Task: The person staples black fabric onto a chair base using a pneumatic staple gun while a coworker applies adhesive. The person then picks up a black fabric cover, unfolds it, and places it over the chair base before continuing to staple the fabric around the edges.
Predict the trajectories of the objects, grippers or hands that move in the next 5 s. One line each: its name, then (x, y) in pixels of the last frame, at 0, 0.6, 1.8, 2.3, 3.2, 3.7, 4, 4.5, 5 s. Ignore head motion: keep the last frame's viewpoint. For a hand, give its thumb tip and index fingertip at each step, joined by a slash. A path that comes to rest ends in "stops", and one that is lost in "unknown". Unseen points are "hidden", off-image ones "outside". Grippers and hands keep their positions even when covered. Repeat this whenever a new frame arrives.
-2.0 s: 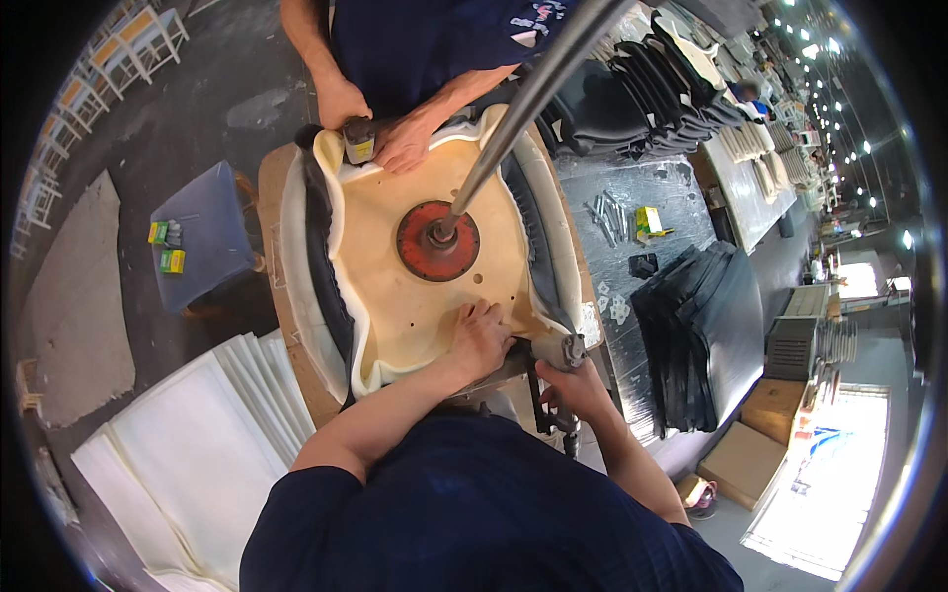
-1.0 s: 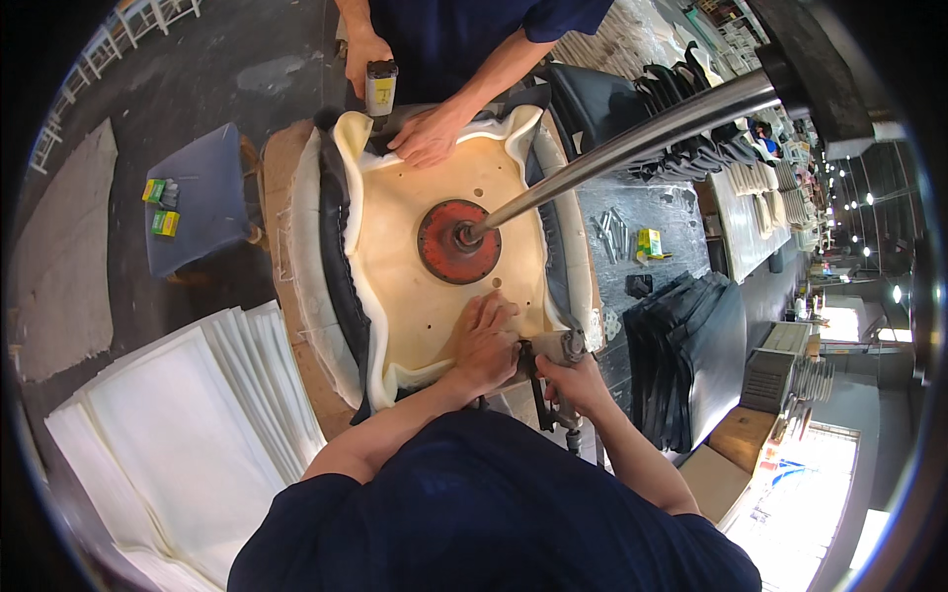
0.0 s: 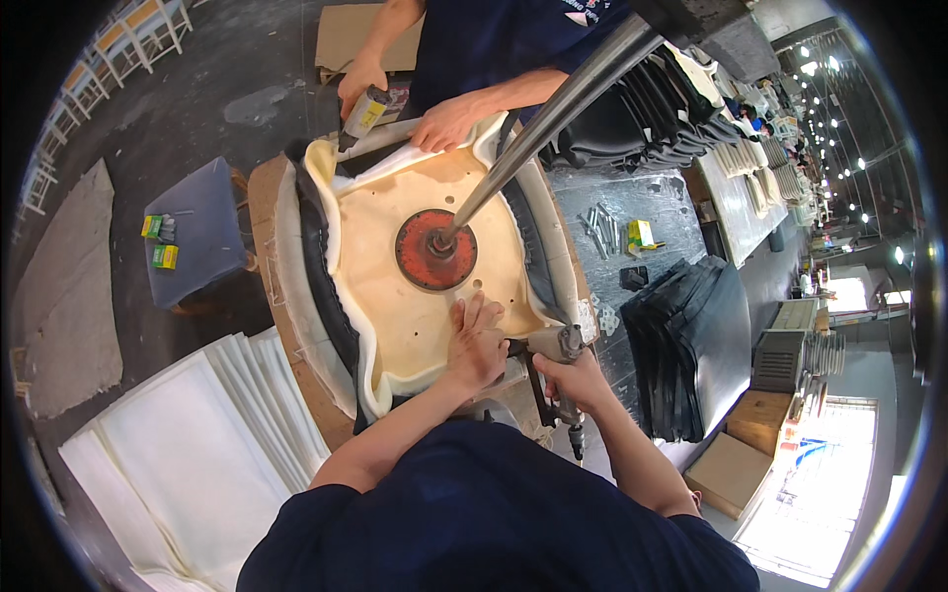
grey pneumatic staple gun: (554, 361) (546, 357) (546, 346) (547, 354) (484, 389) (488, 388) (547, 375) (547, 361) (543, 351)
left hand: (507, 343)/(501, 342) (508, 345)/(502, 341) (427, 382)/(418, 370) (438, 378)/(429, 374) (441, 371)/(436, 373) (448, 369)/(440, 353) (500, 359)/(493, 335) (507, 346)/(501, 341) (509, 343)/(503, 341)
right hand: (534, 358)/(538, 358) (524, 355)/(531, 358) (519, 352)/(530, 348) (520, 360)/(533, 356) (457, 384)/(465, 392) (467, 383)/(471, 380) (529, 374)/(531, 377) (526, 357)/(531, 358) (522, 350)/(528, 349)

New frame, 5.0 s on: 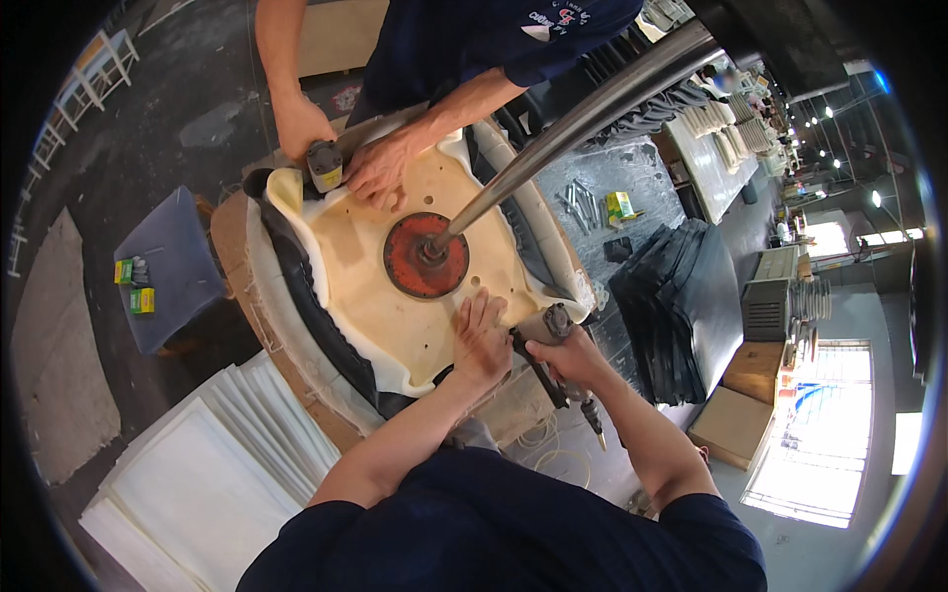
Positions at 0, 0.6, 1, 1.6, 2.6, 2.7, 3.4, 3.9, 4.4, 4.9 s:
grey pneumatic staple gun: (548, 343) (543, 346) (543, 346) (539, 348) (528, 363) (528, 362) (521, 363) (515, 372) stops
left hand: (511, 339)/(504, 337) (507, 342)/(500, 340) (503, 351)/(493, 343) (498, 354)/(487, 345) (489, 359)/(483, 351) (489, 359)/(482, 350) (480, 357)/(475, 351) (474, 360)/(468, 353) (467, 355)/(462, 353) (460, 355)/(459, 354)
right hand: (528, 346)/(532, 343) (523, 352)/(529, 350) (523, 352)/(529, 350) (517, 356)/(526, 353) (505, 370)/(516, 369) (504, 368)/(515, 367) (498, 369)/(510, 370) (494, 378)/(507, 382) (492, 379)/(502, 378) (484, 377)/(495, 378)

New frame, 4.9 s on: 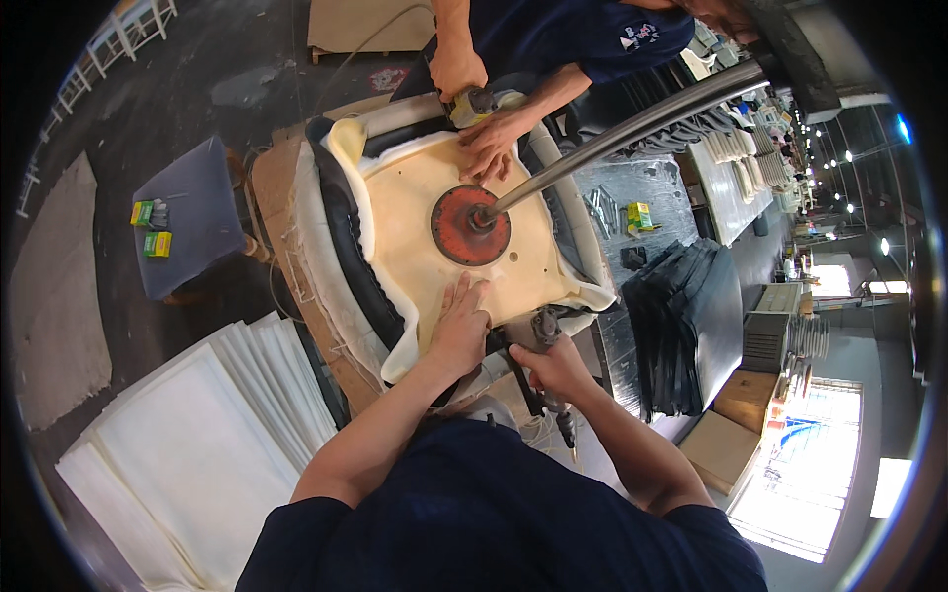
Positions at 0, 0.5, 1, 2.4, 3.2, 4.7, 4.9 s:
grey pneumatic staple gun: (535, 348) (530, 354) (528, 356) (597, 392) (602, 283) hidden hidden
left hand: (486, 330)/(485, 329) (489, 327)/(486, 327) (486, 348)/(477, 297) (496, 387)/(504, 345) (504, 385)/(520, 334) (522, 339)/(536, 316) (510, 348)/(522, 324)
right hand: (511, 351)/(520, 355) (506, 357)/(515, 361) (507, 356)/(510, 358) (597, 378)/(598, 375) (601, 269)/(599, 269) (570, 256)/(567, 259) (566, 266)/(564, 266)

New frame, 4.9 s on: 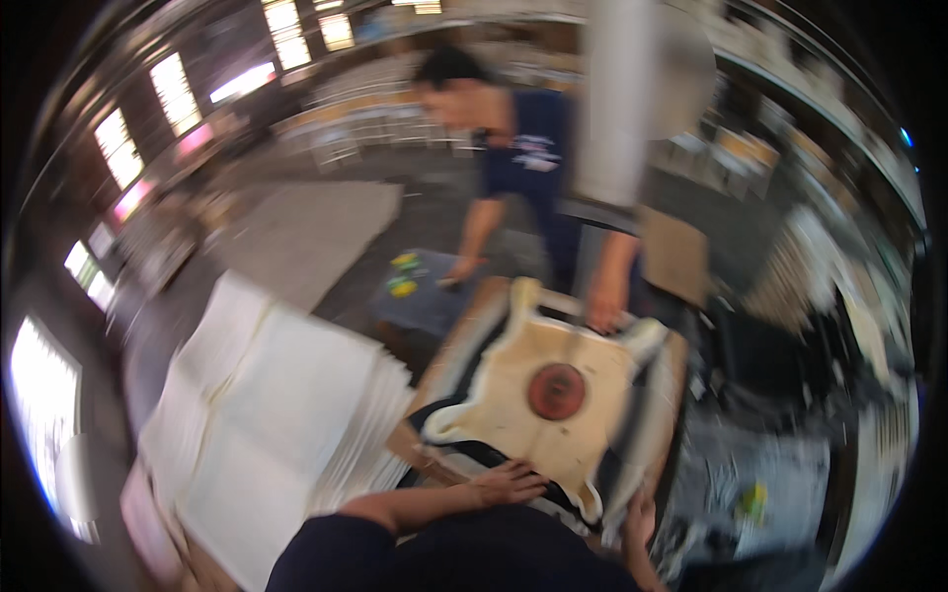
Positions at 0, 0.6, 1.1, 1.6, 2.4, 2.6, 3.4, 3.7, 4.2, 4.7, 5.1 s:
grey pneumatic staple gun: hidden (691, 539) (684, 539) (702, 533) (704, 546) (701, 553) (704, 539) (704, 537) (712, 532) (707, 526) (705, 522)
strip of metal staples: hidden hidden hidden hidden (733, 489) (735, 496) (713, 531) (717, 528) hidden hidden hidden
left hand: (529, 499)/(550, 488) (536, 493)/(549, 487) (668, 536)/(674, 525) (694, 519)/(678, 527) (730, 502)/(720, 500) (729, 503)/(722, 500) (706, 532)/(705, 527) (707, 532)/(710, 525) (667, 559)/(672, 534) (706, 541)/(700, 529) (692, 535)/(700, 511)
right hand: (637, 491)/(643, 499) (663, 517)/(653, 518) (670, 547)/(680, 550) (692, 536)/(690, 534) (702, 548)/(690, 544) (699, 555)/(688, 548) (713, 543)/(701, 535) (713, 539)/(701, 532) (722, 537)/(712, 528) (714, 533)/(699, 524) (710, 525)/(699, 532)

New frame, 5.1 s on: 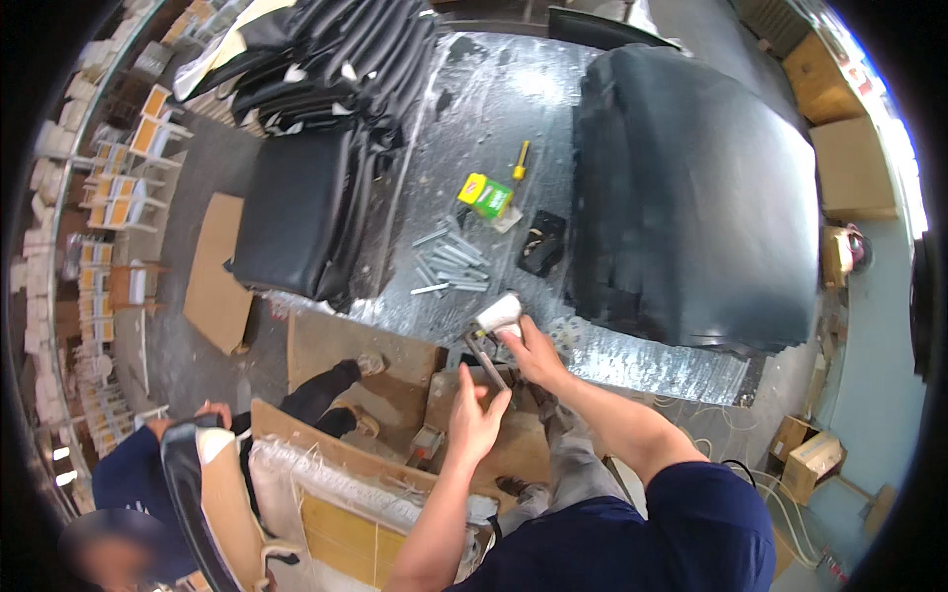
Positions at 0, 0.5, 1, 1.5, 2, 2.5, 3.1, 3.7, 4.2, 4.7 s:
grey pneumatic staple gun: (498, 332) (526, 314) (532, 321) (532, 321) (532, 321) (532, 321) (532, 321) (532, 321) hidden hidden
black faux leather sheet: (708, 195) (708, 195) (708, 195) (726, 207) (733, 207) (734, 209) (728, 210) (723, 232) (712, 245) (713, 250)
left hand: (504, 394)/(472, 366) (498, 489)/(486, 469) (491, 466)/(482, 449) (494, 482)/(486, 459) (509, 462)/(498, 444) (729, 314)/(732, 320) (729, 311)/(731, 324) (658, 352)/(660, 345) (625, 390)/(632, 379) (627, 384)/(637, 374)
right hand: (501, 330)/(514, 328) (523, 308)/(539, 301) (603, 363)/(605, 358) (755, 329)/(774, 315) (768, 323)/(773, 315) (771, 334)/(778, 329) (756, 318)/(750, 326) (734, 383)/(733, 395) (724, 396)/(723, 399) (723, 405)/(723, 403)

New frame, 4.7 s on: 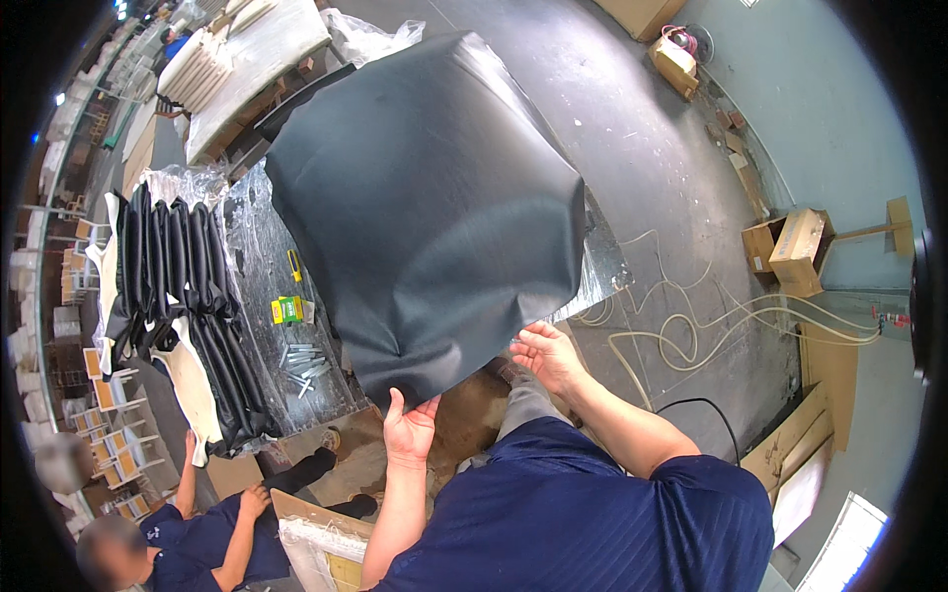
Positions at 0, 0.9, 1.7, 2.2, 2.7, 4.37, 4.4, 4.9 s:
black faux leather sheet: (430, 215) (432, 213) (434, 212) (438, 215) (425, 209) (403, 251) stops
left hand: (389, 385)/(403, 369) (379, 384)/(394, 366) (373, 380)/(387, 362) (365, 389)/(380, 373) (370, 373)/(380, 358) (399, 399)/(392, 389) stops
right hand: (523, 330)/(524, 328) (538, 313)/(537, 315) (537, 305)/(537, 305) (592, 266)/(589, 258) (583, 279)/(578, 264) (372, 133)/(370, 121) (371, 131)/(370, 120) (355, 128)/(357, 124)

